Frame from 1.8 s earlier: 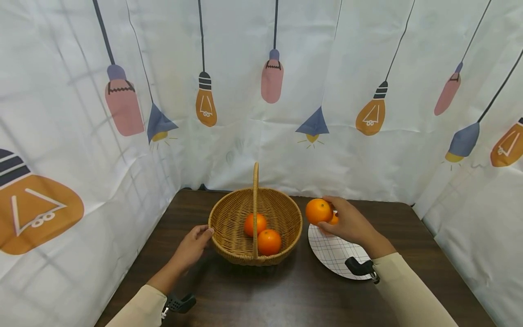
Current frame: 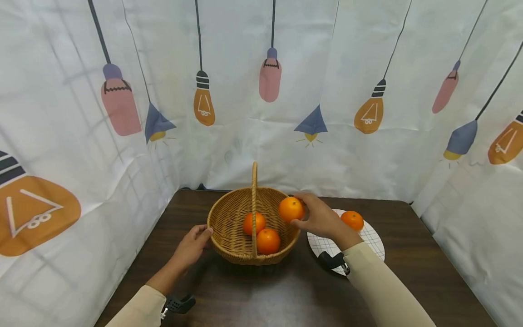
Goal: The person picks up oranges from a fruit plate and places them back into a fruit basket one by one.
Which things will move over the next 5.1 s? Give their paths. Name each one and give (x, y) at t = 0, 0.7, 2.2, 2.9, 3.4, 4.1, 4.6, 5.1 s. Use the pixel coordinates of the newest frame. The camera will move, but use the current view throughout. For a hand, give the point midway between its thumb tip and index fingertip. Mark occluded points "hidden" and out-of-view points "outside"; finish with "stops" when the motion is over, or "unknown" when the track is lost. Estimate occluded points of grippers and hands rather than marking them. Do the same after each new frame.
orange: (291, 209) (284, 214) (254, 223) stops
right hand: (285, 210) (278, 215) (280, 219) (293, 219) (309, 221) (330, 223) (338, 223) (345, 223)

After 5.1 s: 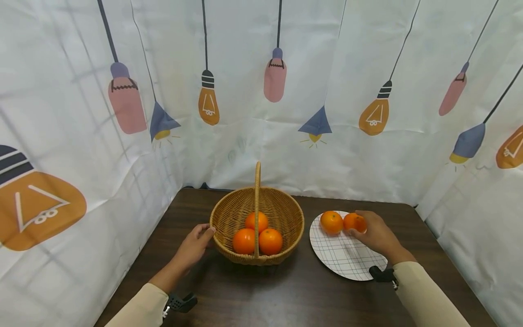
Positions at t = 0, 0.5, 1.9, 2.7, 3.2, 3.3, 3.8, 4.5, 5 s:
orange: (355, 223) (355, 223) (355, 225) (356, 219) (349, 217) (347, 216) (337, 215) (321, 212) (309, 211)
right hand: (348, 225) (348, 223) (351, 225) (351, 220) (343, 217) (341, 216) (330, 215) (314, 213) (301, 212)

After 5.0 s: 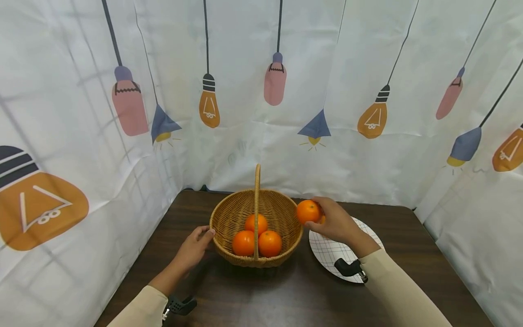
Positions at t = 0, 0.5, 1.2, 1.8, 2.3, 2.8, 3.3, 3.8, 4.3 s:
orange: (308, 213) (298, 213) (288, 216) (277, 219) (272, 220) stops
right hand: (300, 214) (290, 213) (280, 215) (280, 215) (283, 217) (291, 221) (302, 223) (313, 224) (322, 223)

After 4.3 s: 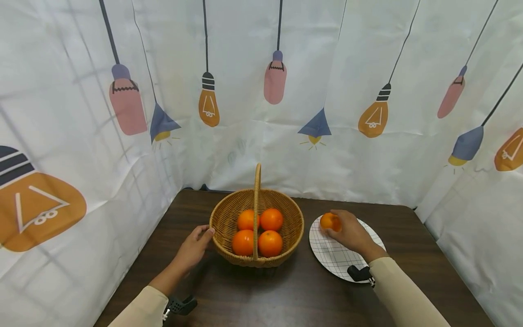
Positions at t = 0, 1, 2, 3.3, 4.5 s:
orange: (330, 223) (330, 224) (331, 226) (322, 211) (298, 210)
right hand: (322, 223) (326, 222) (325, 226) (316, 211) (292, 209)

